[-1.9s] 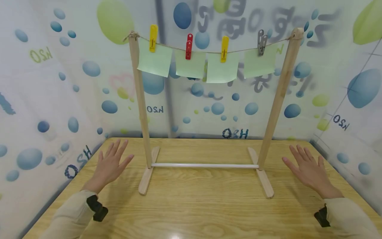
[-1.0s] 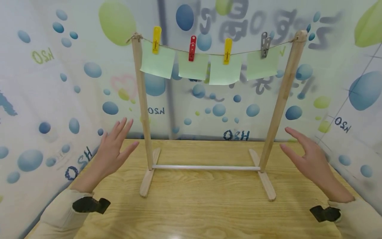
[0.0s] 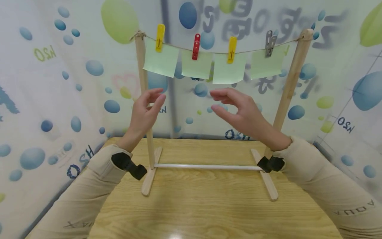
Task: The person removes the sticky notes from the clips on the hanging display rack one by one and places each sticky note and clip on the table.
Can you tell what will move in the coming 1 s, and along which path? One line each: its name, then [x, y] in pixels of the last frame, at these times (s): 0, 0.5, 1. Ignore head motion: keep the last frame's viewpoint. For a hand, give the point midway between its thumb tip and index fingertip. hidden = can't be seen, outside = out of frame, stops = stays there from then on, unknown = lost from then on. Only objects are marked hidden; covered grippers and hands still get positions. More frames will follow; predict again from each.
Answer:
left hand: [161, 93] [163, 82] [163, 75]
right hand: [209, 101] [171, 52] [154, 21]

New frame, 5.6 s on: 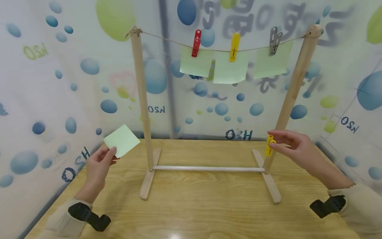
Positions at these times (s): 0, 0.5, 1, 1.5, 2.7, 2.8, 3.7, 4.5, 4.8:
yellow plastic clothespin: [270, 145] [284, 161] [285, 171] [284, 171] stops
pale green sticky note: [122, 141] [124, 154] [128, 162] [131, 167] [129, 169] [129, 169] [129, 169] [132, 172] [132, 172]
left hand: [111, 149] [112, 160] [114, 167] [116, 171] [115, 173] [116, 173] [114, 173] [115, 144] [125, 134]
right hand: [267, 139] [279, 156] [279, 164] [277, 166] [275, 167] [275, 167] [277, 166] [292, 153] [293, 145]

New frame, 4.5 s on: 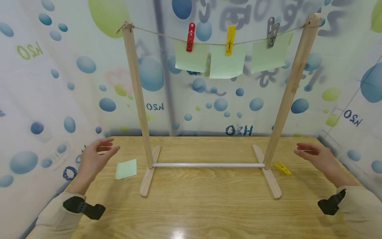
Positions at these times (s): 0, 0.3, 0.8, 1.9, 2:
left hand: [112, 143] [121, 132] [154, 117] [172, 61] [173, 58]
right hand: [293, 148] [293, 141] [268, 123] [197, 30] [195, 26]

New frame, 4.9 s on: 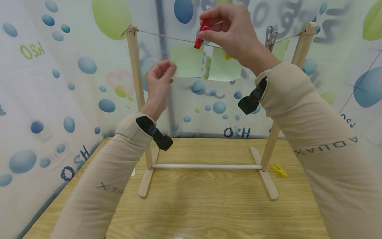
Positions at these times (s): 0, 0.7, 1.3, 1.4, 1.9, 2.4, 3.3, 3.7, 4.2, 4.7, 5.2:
red plastic clothespin: [202, 35] [217, 52] [239, 94] [242, 100] [260, 124] [280, 147] [290, 164] [288, 165] [286, 168] stops
pale green sticky note: [187, 62] [184, 78] [164, 109] [160, 116] [130, 134] [117, 148] [123, 159] [125, 163] [126, 165] [128, 166] [129, 168]
left hand: [171, 64] [167, 79] [145, 108] [141, 113] [112, 133] [99, 149] [109, 157] [110, 162] [111, 166] [111, 167] [107, 161]
right hand: [197, 27] [215, 45] [236, 90] [240, 97] [259, 122] [277, 143] [286, 158] [283, 160] stops

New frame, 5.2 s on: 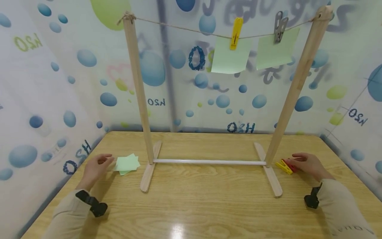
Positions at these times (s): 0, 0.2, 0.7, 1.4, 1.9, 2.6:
left hand: [108, 156] [107, 150] [117, 125] [166, 93] [198, 72] [213, 56]
right hand: [287, 159] [292, 157] [303, 138] [275, 100] [242, 55] [237, 18]

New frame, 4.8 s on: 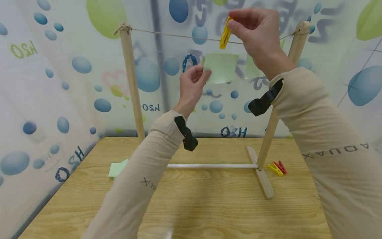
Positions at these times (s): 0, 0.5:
pale green sticky note: [220, 68] [215, 77]
left hand: [206, 70] [202, 78]
right hand: [226, 20] [230, 12]

